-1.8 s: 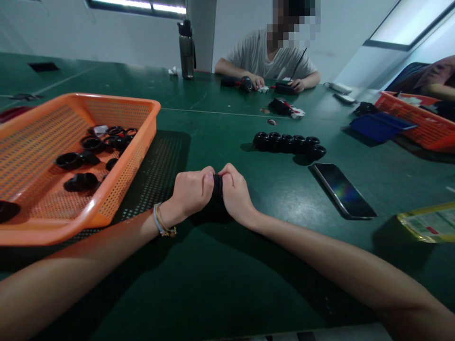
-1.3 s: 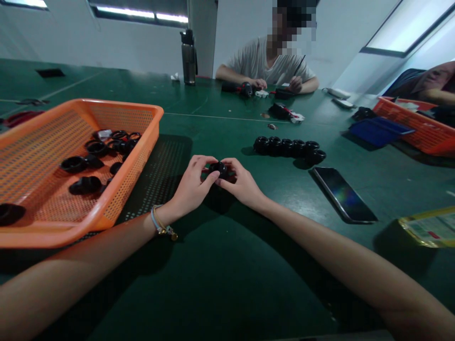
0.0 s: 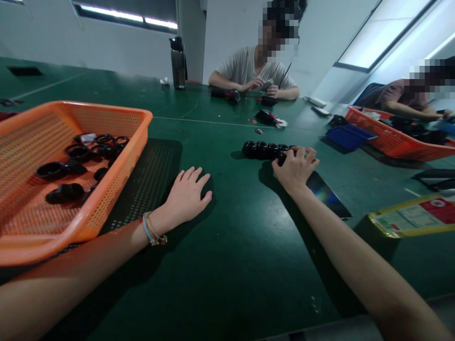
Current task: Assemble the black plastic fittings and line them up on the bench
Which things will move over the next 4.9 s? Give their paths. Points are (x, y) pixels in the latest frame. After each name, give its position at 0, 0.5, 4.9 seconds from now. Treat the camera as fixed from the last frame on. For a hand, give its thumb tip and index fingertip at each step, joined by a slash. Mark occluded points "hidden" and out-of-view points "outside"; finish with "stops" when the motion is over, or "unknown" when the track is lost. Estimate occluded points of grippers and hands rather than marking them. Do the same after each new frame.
left hand: (210, 190)/(208, 175) (210, 191)/(208, 176) (136, 145)/(141, 145)
right hand: (276, 159)/(279, 157) (263, 163)/(265, 151) (221, 187)/(215, 181)

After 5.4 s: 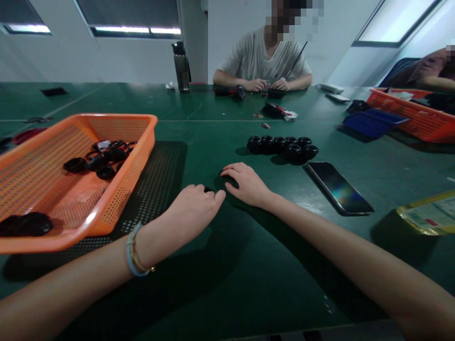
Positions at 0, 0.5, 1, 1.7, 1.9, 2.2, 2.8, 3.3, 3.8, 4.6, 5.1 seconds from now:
black plastic fitting cap: hidden hidden hidden (205, 196) (200, 194) (201, 194) (201, 188) (203, 194) stops
black plastic fitting with tubular neck: hidden hidden (230, 193) (230, 194) (230, 194) (231, 194) (222, 183) (221, 192) stops
left hand: (204, 206)/(214, 203) (222, 215)/(240, 191) (230, 203)/(236, 180) (209, 206)/(206, 191) (204, 200)/(206, 186) (207, 200)/(210, 185) (208, 193)/(209, 175) (211, 200)/(212, 185) (210, 198)/(213, 185) (209, 201)/(215, 181) (209, 202)/(217, 186)
right hand: (226, 183)/(220, 178) (226, 181)/(220, 178) (230, 174)/(225, 173) (246, 191)/(230, 180) (244, 205)/(225, 183) (232, 207)/(225, 189) (224, 189)/(220, 175) (221, 201)/(217, 185) (222, 202)/(214, 184) (222, 201)/(219, 189) (223, 203)/(217, 190)

